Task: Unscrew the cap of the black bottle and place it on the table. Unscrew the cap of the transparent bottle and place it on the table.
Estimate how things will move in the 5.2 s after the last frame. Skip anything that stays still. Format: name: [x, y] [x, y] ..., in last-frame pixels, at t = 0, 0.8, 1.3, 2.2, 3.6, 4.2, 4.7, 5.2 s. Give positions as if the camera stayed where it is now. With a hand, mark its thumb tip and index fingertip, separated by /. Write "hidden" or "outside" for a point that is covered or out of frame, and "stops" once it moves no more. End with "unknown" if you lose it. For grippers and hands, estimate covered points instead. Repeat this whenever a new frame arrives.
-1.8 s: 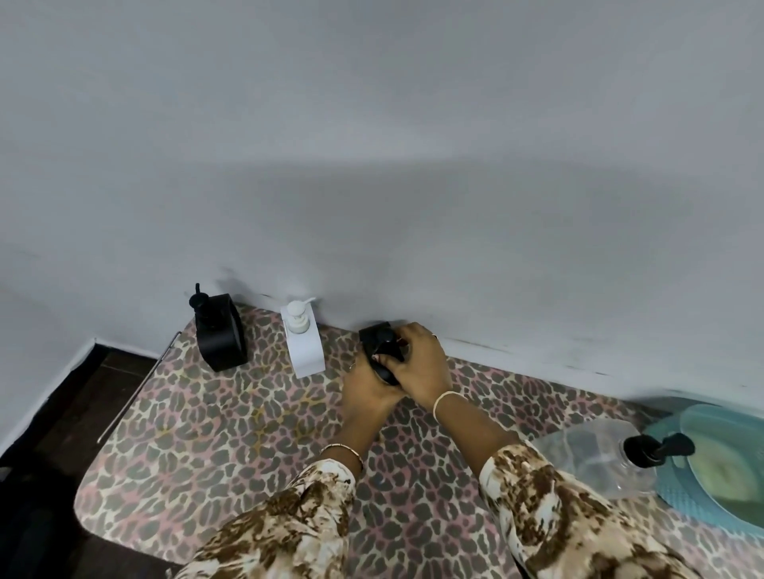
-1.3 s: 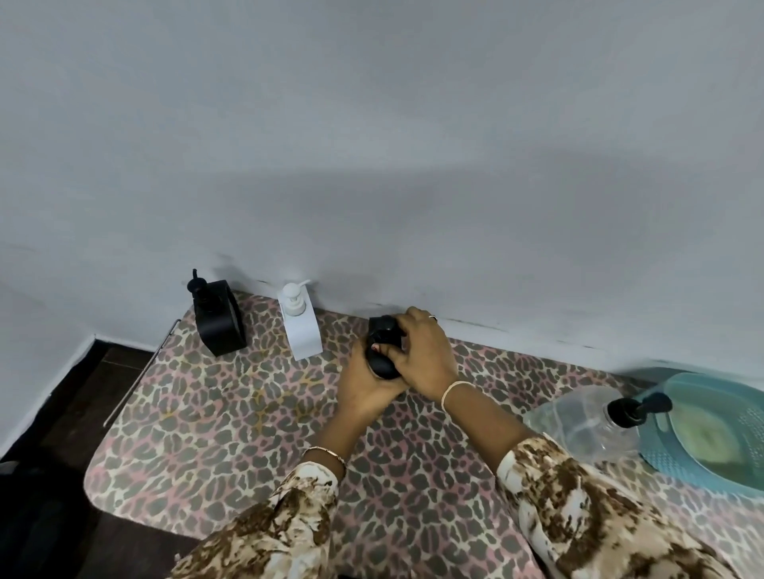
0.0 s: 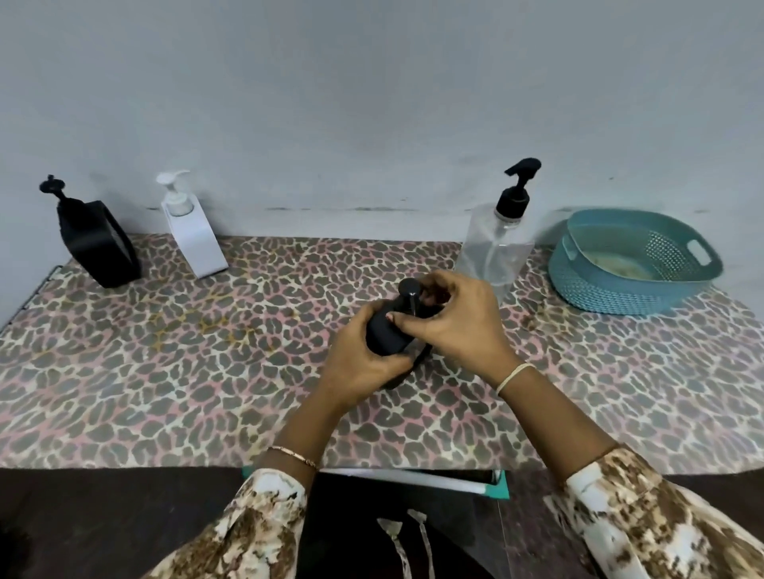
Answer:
black square bottle with clear window: [395, 340] [394, 345] [393, 340] [389, 332] [392, 324] [381, 320] stops
black pump head with short tube: [409, 298] [407, 309] [404, 310] [399, 303] [598, 309] [574, 373] [559, 366] [559, 366]
left hand: [420, 351]/[402, 309] [414, 364]/[385, 327] [414, 365]/[384, 332] [409, 360]/[381, 335] [405, 359]/[368, 333] [405, 352]/[360, 331] [411, 358]/[343, 311] [473, 280]/[426, 210]
right hand: [393, 315]/[411, 296] [378, 319]/[419, 302] [387, 316]/[416, 301] [386, 312]/[403, 282] [564, 289]/[583, 274] [553, 367]/[576, 358] [539, 350]/[594, 326] [516, 250]/[569, 210]

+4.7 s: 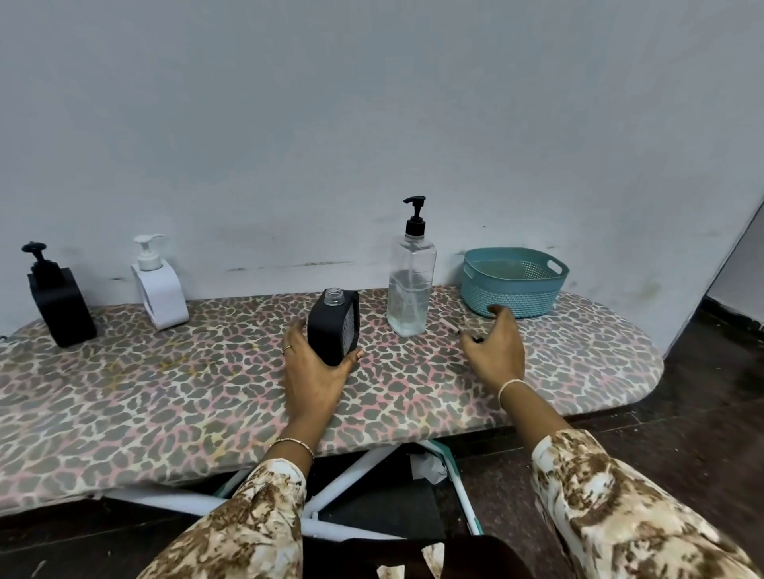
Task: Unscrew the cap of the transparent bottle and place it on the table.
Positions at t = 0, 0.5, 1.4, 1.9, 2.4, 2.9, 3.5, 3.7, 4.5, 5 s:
black pump head with long tube: [415, 218] [415, 218] [412, 216] [416, 214] [417, 212] [415, 214] [416, 215] [420, 203] [521, 108] [573, 187]
left hand: [360, 350]/[299, 321] [394, 265]/[354, 221] [433, 258]/[405, 234] [441, 260]/[400, 230] [441, 260]/[399, 233] [440, 262]/[402, 235] [439, 262]/[401, 236] [441, 262]/[399, 233] [438, 261]/[397, 229] [419, 291]/[394, 257]
right hand: [460, 334]/[493, 309] [422, 252]/[449, 225] [399, 225]/[402, 226] [398, 225]/[420, 219] [396, 221]/[419, 218] [401, 227]/[416, 220] [396, 224]/[416, 220] [404, 213]/[415, 212] [501, 110]/[519, 105] [545, 184]/[569, 181]

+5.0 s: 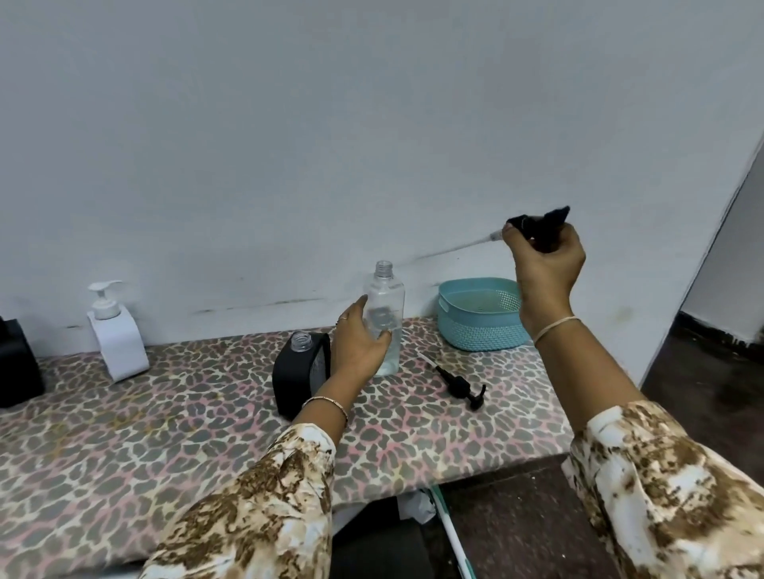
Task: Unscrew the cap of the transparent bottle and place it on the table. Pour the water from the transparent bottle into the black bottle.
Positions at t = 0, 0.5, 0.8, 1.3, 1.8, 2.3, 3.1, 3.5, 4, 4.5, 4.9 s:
transparent plastic bottle: [384, 319] [384, 319] [384, 319] [384, 319] [384, 319] [380, 314] [382, 318] [369, 321] [371, 345] [372, 343] [375, 339]
black pump head with long tube: [534, 228] [516, 357] [505, 374] [496, 381] [507, 378] stops
left hand: [390, 331]/[364, 296] [400, 402]/[380, 377] [399, 405]/[379, 381] [398, 384]/[389, 349] [335, 339]/[311, 298] [324, 374]/[271, 336] [317, 377]/[280, 353] [316, 380]/[281, 362] stops
right hand: [507, 224]/[530, 221] [497, 355]/[531, 345] [486, 380]/[508, 366] [488, 369]/[511, 356] [383, 329]/[429, 297] [348, 329]/[399, 301] [362, 322]/[387, 301] [368, 343]/[382, 293] [375, 369]/[356, 308] [386, 373]/[356, 315] [390, 368]/[356, 314]

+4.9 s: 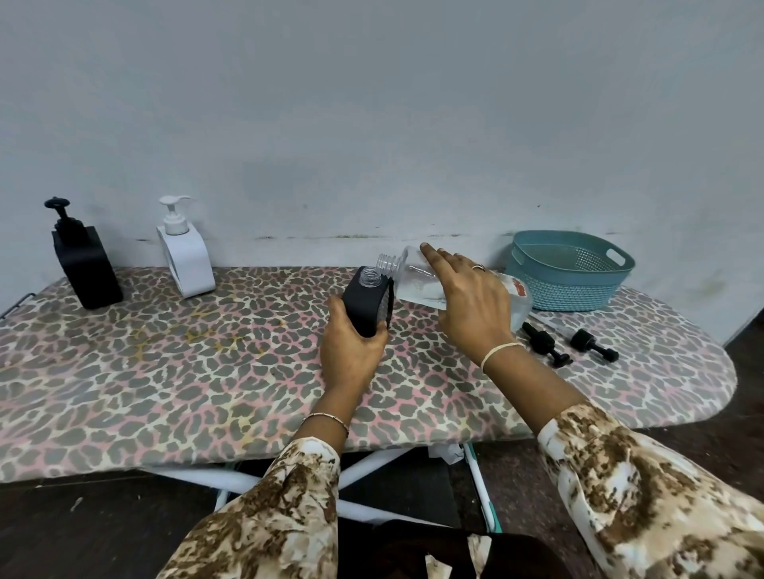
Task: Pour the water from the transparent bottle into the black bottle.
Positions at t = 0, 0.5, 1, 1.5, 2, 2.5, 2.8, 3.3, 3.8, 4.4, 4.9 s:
left hand: [386, 321]/[345, 296] [384, 323]/[350, 299] [384, 322]/[354, 302] [384, 322]/[349, 296] [384, 326]/[350, 304] [384, 345]/[348, 303] [378, 352]/[353, 314] stops
right hand: [465, 317]/[434, 255] [463, 291]/[432, 240] [463, 290]/[430, 240] [464, 292]/[430, 241] [462, 288]/[430, 238] [462, 287]/[430, 235] [460, 286]/[428, 231] stops

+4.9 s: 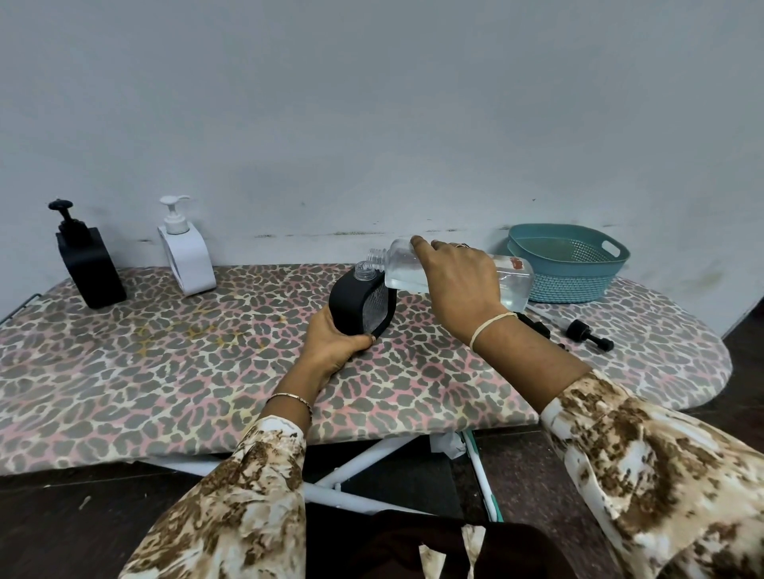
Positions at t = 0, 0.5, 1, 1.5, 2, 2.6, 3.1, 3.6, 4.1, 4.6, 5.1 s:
left hand: [374, 342]/[356, 310] [375, 342]/[354, 310] [372, 342]/[355, 312] [373, 341]/[355, 311] [373, 341]/[355, 309] [372, 343]/[349, 309] [373, 342]/[349, 306] [374, 341]/[346, 304] stops
right hand: [450, 277]/[420, 228] [450, 273]/[420, 227] [448, 272]/[421, 234] [449, 271]/[422, 234] [448, 272]/[421, 235] [449, 271]/[421, 236] [450, 273]/[423, 236] [453, 284]/[426, 244] [427, 276]/[445, 233] [422, 268]/[453, 239] [423, 286]/[465, 254]

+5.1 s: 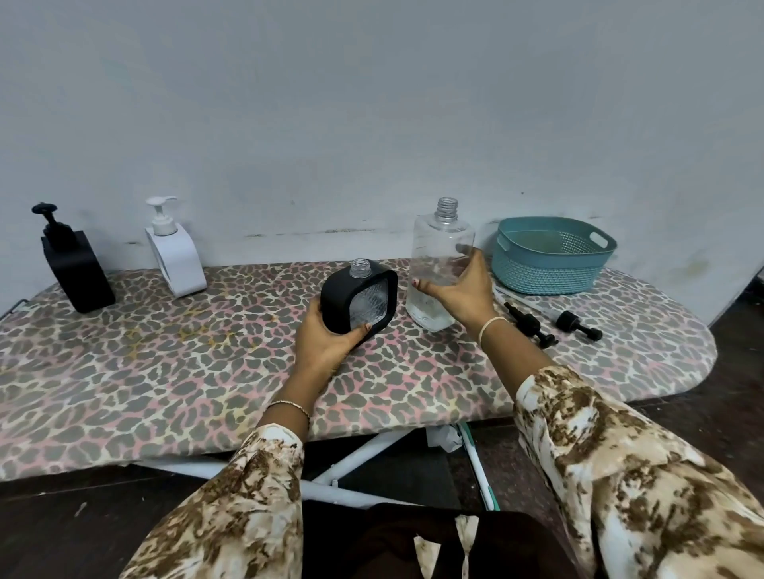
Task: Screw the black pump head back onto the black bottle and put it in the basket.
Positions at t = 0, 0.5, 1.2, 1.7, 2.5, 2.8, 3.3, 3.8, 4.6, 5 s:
black pump head with short tube: [528, 325] [533, 325] [577, 303] [512, 231] [395, 188] [380, 207] [363, 249] [357, 253] stops
left hand: [371, 327]/[334, 298] [367, 321]/[324, 298] [359, 322]/[324, 298] [356, 323]/[324, 299] [353, 322]/[324, 296] stops
right hand: [413, 281]/[455, 248] [507, 327]/[556, 303] [558, 292]/[570, 302] [487, 211]/[497, 218] [387, 185]/[397, 186] [369, 209]/[384, 216] [355, 262]/[368, 253] [374, 264]/[363, 251] [354, 257]/[362, 247] [356, 259]/[366, 250]

